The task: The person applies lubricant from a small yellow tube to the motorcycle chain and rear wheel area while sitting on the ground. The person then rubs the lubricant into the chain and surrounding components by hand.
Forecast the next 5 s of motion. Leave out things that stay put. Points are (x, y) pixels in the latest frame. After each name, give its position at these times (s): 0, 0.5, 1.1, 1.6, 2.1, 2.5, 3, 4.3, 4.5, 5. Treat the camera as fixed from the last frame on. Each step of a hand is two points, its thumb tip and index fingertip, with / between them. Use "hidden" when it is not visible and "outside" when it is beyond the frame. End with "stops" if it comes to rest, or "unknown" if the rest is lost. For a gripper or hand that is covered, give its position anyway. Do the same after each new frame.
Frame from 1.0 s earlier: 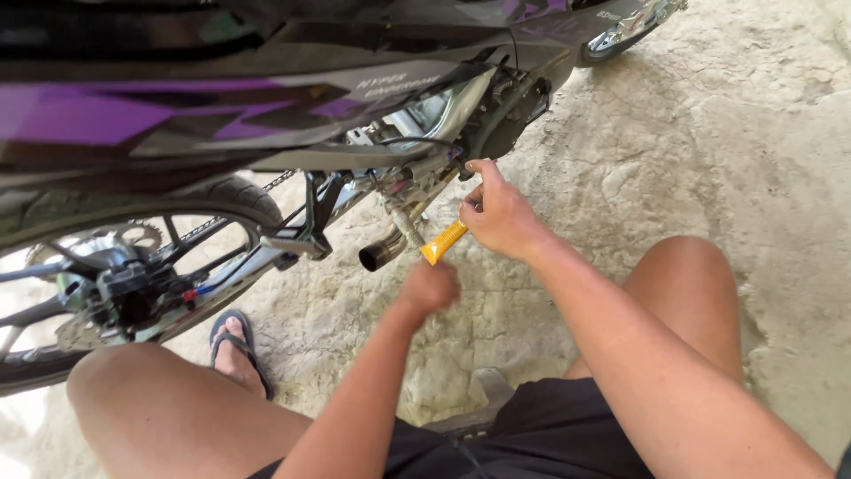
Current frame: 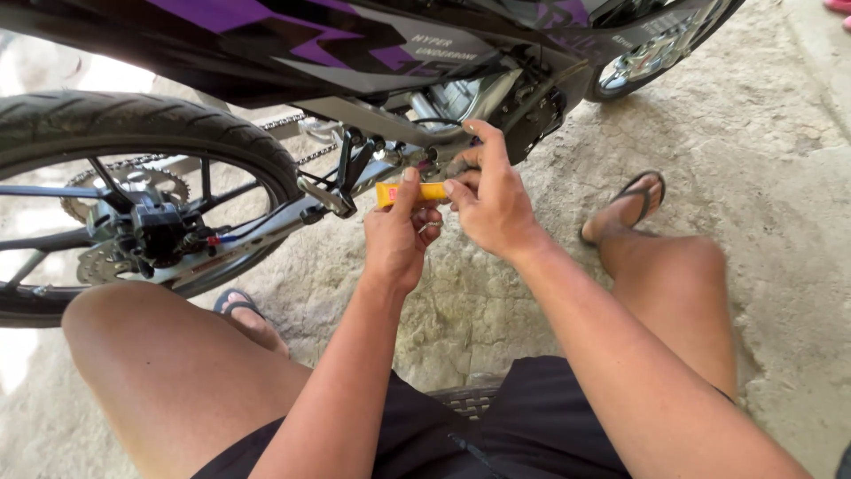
small yellow tube: (412, 194) (356, 198) (339, 197) (335, 197) (332, 197) (346, 198) (356, 199) (407, 217) (415, 215) (432, 231)
small white tube cap: hidden (418, 197) (376, 216) (372, 218) (377, 196) (382, 177) (393, 183) (438, 204) (443, 199) (445, 215)
left hand: (408, 177)/(422, 189) (343, 177)/(362, 196) (326, 178)/(350, 188) (323, 177)/(348, 188) (320, 177)/(345, 190) (334, 178)/(359, 189) (362, 192)/(358, 187) (416, 216)/(422, 207) (424, 215)/(424, 205) (437, 232)/(433, 223)
right hand: (447, 185)/(467, 125) (410, 203)/(430, 129) (382, 209)/(407, 135) (380, 207)/(408, 137) (388, 199)/(419, 127) (380, 185)/(405, 97) (392, 186)/(424, 87) (432, 182)/(480, 112) (448, 178)/(489, 129) (470, 200)/(491, 176)

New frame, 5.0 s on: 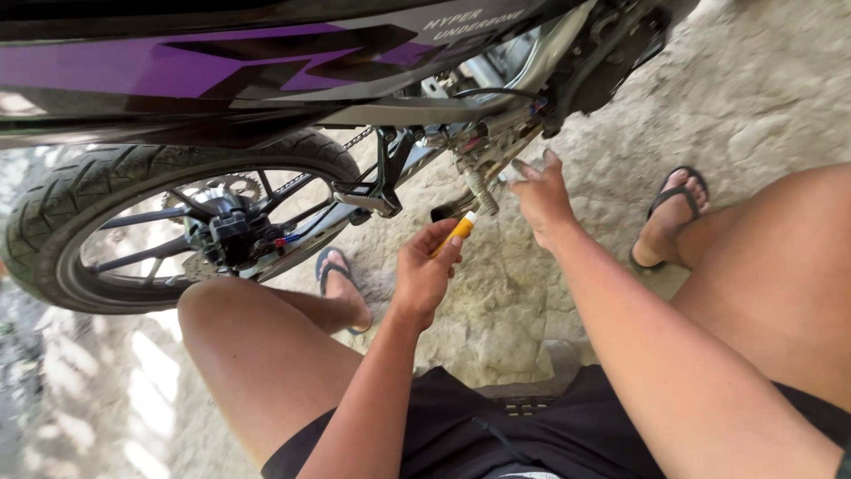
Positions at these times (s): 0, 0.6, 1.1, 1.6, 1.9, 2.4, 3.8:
small yellow tube: (455, 236) (455, 215) (454, 215) (450, 216) (446, 216) (444, 218) (452, 214)
small white tube cap: (471, 217) (465, 198) (463, 198) (460, 200) (455, 199) (452, 202) (461, 198)
left hand: (458, 239)/(458, 225) (458, 221)/(456, 205) (456, 221)/(455, 205) (453, 223)/(451, 207) (449, 223)/(447, 208) (446, 224)/(443, 209) (454, 221)/(451, 207)
right hand: (516, 185)/(546, 151) (504, 178)/(528, 148) (498, 180)/(523, 149) (486, 184)/(520, 148) (485, 188)/(521, 150) (490, 193)/(510, 153) (502, 192)/(491, 153)

